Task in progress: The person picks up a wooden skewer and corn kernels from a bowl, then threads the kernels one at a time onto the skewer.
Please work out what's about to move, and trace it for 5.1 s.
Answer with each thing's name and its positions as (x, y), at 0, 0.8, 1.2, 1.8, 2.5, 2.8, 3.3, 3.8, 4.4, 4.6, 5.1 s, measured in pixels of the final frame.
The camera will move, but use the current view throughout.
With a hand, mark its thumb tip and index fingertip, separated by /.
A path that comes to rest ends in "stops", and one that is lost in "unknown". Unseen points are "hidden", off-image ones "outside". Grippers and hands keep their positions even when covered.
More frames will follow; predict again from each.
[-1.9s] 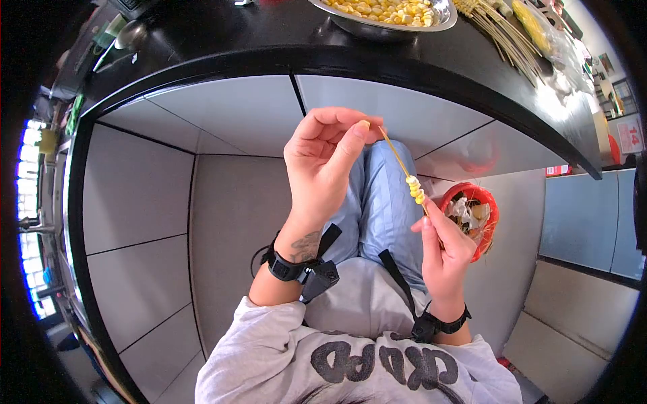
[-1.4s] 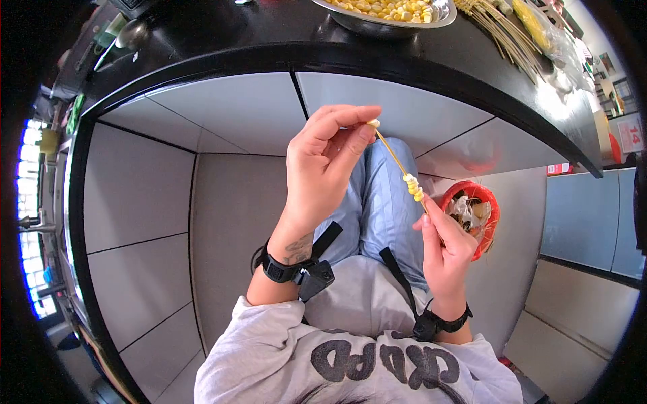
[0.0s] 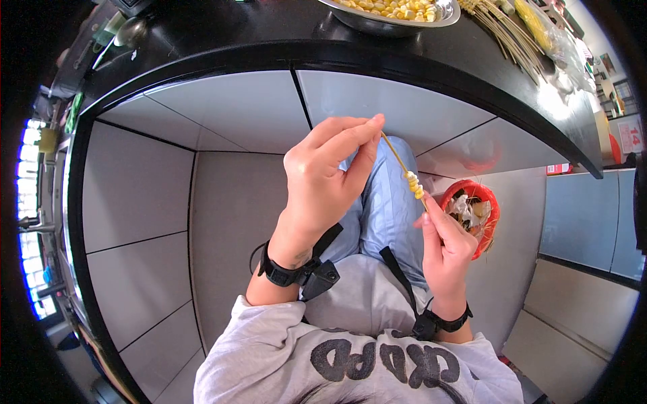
wooden skewer with corn kernels: (412, 181) (420, 174) (419, 178) (433, 177) (411, 183) (411, 183) (411, 185) (410, 184) (420, 174) (414, 178) (424, 179)
pale yellow corn kernel: hidden (415, 164) (414, 169) (429, 167) (407, 175) (407, 175) (406, 176) (405, 175) hidden hidden hidden
yellow corn kernel: hidden hidden hidden hidden (373, 123) (374, 123) hidden hidden (414, 162) (408, 166) (419, 165)
left hand: (373, 136)/(380, 120) (370, 128)/(385, 93) outside outside (368, 131)/(375, 113) (368, 134)/(375, 114) (368, 137)/(373, 123) (369, 140)/(382, 129) (353, 91)/(370, 56) outside outside
right hand: (425, 216)/(426, 192) (432, 212)/(431, 192) (435, 217)/(434, 201) (444, 218)/(443, 202) (430, 221)/(428, 199) (429, 221)/(427, 198) (428, 222)/(428, 199) (427, 223)/(427, 200) (434, 217)/(435, 194) (432, 219)/(431, 197) (439, 221)/(439, 199)

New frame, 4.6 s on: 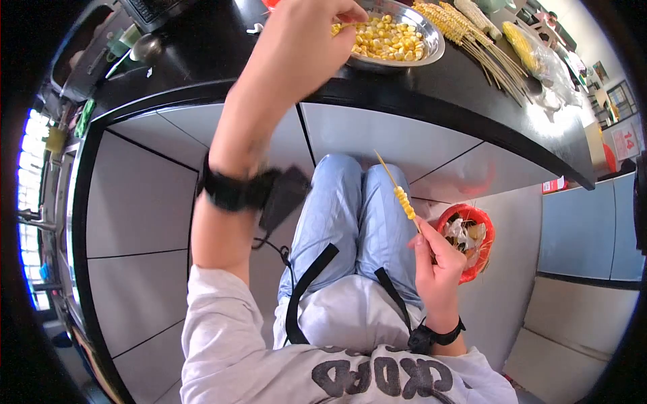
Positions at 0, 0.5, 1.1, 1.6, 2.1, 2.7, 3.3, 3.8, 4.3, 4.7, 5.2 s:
wooden skewer with corn kernels: (403, 201) (413, 202) (395, 200) (389, 202) (390, 202) (390, 204) (391, 204) (390, 205) (389, 206) (389, 206) (398, 200)
yellow corn kernel: (398, 190) (408, 190) (390, 190) (384, 192) (384, 193) (384, 194) (384, 194) (384, 195) (382, 197) hidden hidden
yellow corn kernel: hidden hidden (361, 149) (355, 153) (335, 148) (352, 155) (354, 155) (356, 159) (358, 163) (382, 196) (391, 187)
left hand: (343, 23)/(351, 13) (367, 26)/(363, 24) (353, 157)/(359, 140) (347, 162)/(349, 148) (336, 152)/(338, 133) (349, 161)/(355, 148) (351, 161)/(357, 149) (344, 158)/(357, 153) (343, 157)/(353, 163) (374, 195)/(376, 188) (361, 26)/(363, 14)
right hand: (420, 237)/(419, 217) (427, 239)/(427, 220) (414, 235)/(412, 218) (409, 237)/(406, 217) (409, 237)/(407, 218) (409, 239)/(406, 219) (409, 239)/(407, 219) (410, 239)/(408, 219) (411, 240)/(408, 220) (410, 241)/(407, 219) (417, 239)/(416, 218)

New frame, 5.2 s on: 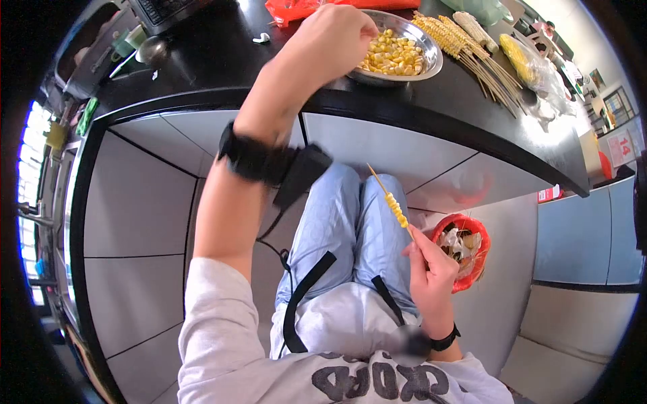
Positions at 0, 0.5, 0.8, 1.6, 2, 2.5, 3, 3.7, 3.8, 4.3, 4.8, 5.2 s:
wooden skewer with corn kernels: (395, 208) (401, 208) (406, 208) (381, 214) (380, 213) (382, 216) (384, 215) (387, 214) (387, 213) (398, 208) (410, 210) (403, 209)
yellow corn kernel: (389, 196) (394, 196) (400, 195) (372, 201) (372, 202) (373, 204) (377, 203) (379, 202) hidden hidden hidden hidden
yellow corn kernel: hidden hidden hidden (345, 170) (346, 171) (352, 177) (356, 177) (361, 175) (377, 197) (389, 192) (403, 194) (396, 193)
left hand: (365, 40)/(367, 29) (371, 32)/(373, 24) (360, 90)/(367, 79) (342, 176)/(345, 165) (341, 177)/(345, 165) (342, 183)/(346, 171) (350, 187)/(357, 175) (350, 175)/(361, 174) (360, 185)/(369, 184) (366, 45)/(360, 35) (367, 42)/(367, 37) (358, 194)/(346, 183)
right hand: (414, 246)/(413, 226) (418, 247)/(418, 227) (421, 244)/(419, 227) (401, 247)/(397, 229) (401, 247)/(397, 227) (403, 249)/(398, 232) (404, 249)/(401, 229) (406, 249)/(404, 228) (407, 249)/(405, 227) (415, 245)/(413, 225) (423, 247)/(424, 228) (418, 244)/(416, 225)

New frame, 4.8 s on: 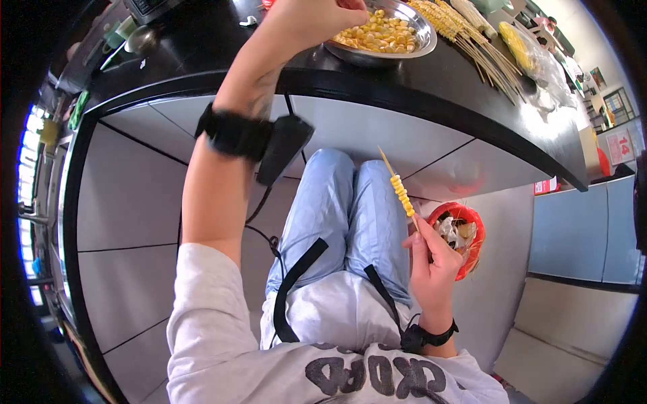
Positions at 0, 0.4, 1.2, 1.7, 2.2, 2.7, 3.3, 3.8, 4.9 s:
wooden skewer with corn kernels: (402, 196) (395, 195) (374, 202) (374, 203) (374, 202) (374, 204) (377, 201) (396, 191) (377, 204)
yellow corn kernel: (395, 179) (388, 178) (365, 188) (364, 187) (364, 187) (364, 187) (368, 185) hidden hidden
yellow corn kernel: hidden (342, 166) (335, 155) (337, 154) (334, 153) (339, 154) (352, 161) (385, 171) (364, 185)
left hand: (356, 19)/(358, 15) (345, 178)/(332, 166) (329, 160)/(331, 148) (334, 164)/(336, 148) (332, 162)/(333, 148) (333, 165)/(335, 152) (344, 171)/(345, 157) (363, 150)/(362, 137) (326, 164)/(331, 153)
right hand: (417, 236)/(417, 216) (411, 233)/(409, 212) (396, 236)/(391, 218) (395, 238)/(392, 219) (395, 239)/(391, 218) (395, 241)/(390, 220) (397, 239)/(394, 219) (412, 230)/(411, 211) (399, 238)/(397, 220)

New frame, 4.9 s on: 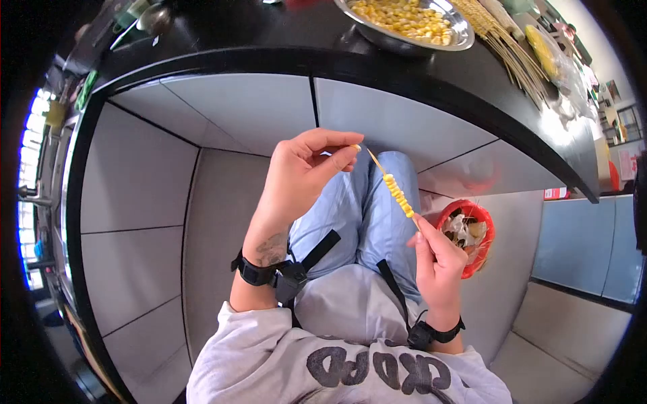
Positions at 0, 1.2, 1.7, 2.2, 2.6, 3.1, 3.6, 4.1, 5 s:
wooden skewer with corn kernels: (400, 198) (390, 194) (391, 194) (392, 191) (401, 191) (408, 194) (412, 190) (391, 192) (391, 193)
yellow corn kernel: (357, 147) (356, 145) (366, 157) (377, 170) (388, 166) (396, 169) (400, 163) (377, 166) (376, 169)
yellow corn kernel: hidden hidden hidden hidden hidden hidden (393, 41) (356, 138) (360, 147)
left hand: (352, 153)/(358, 141) (347, 153)/(348, 141) (350, 158)/(356, 148) (366, 175)/(374, 163) outside outside (387, 53)/(384, 35) (350, 148)/(349, 135) (352, 152)/(355, 143)

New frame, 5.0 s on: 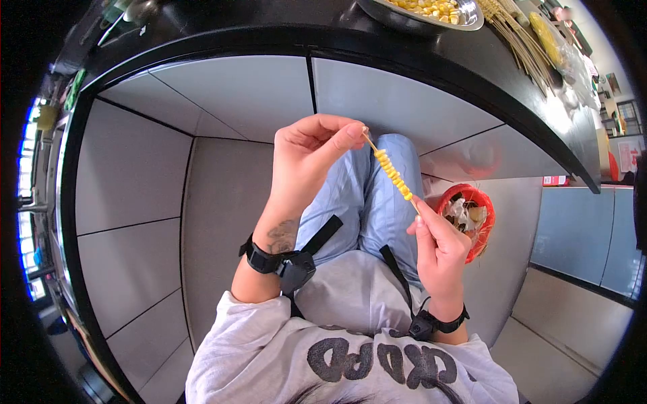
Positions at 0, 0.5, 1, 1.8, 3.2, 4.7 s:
wooden skewer with corn kernels: (396, 179) (395, 183) (409, 172) (422, 174) (408, 175) (419, 169)
yellow corn kernel: (365, 130) (376, 158) (391, 144) (409, 142) hidden hidden
yellow corn kernel: hidden hidden hidden hidden (394, 146) (403, 134)
left hand: (356, 135)/(359, 126) (361, 147)/(365, 147) outside outside (377, 151)/(388, 139) outside
right hand: (419, 220)/(417, 197) (421, 221)/(418, 198) (430, 218)/(429, 196) (437, 219)/(437, 199) (425, 218)/(424, 196) (437, 215)/(436, 193)

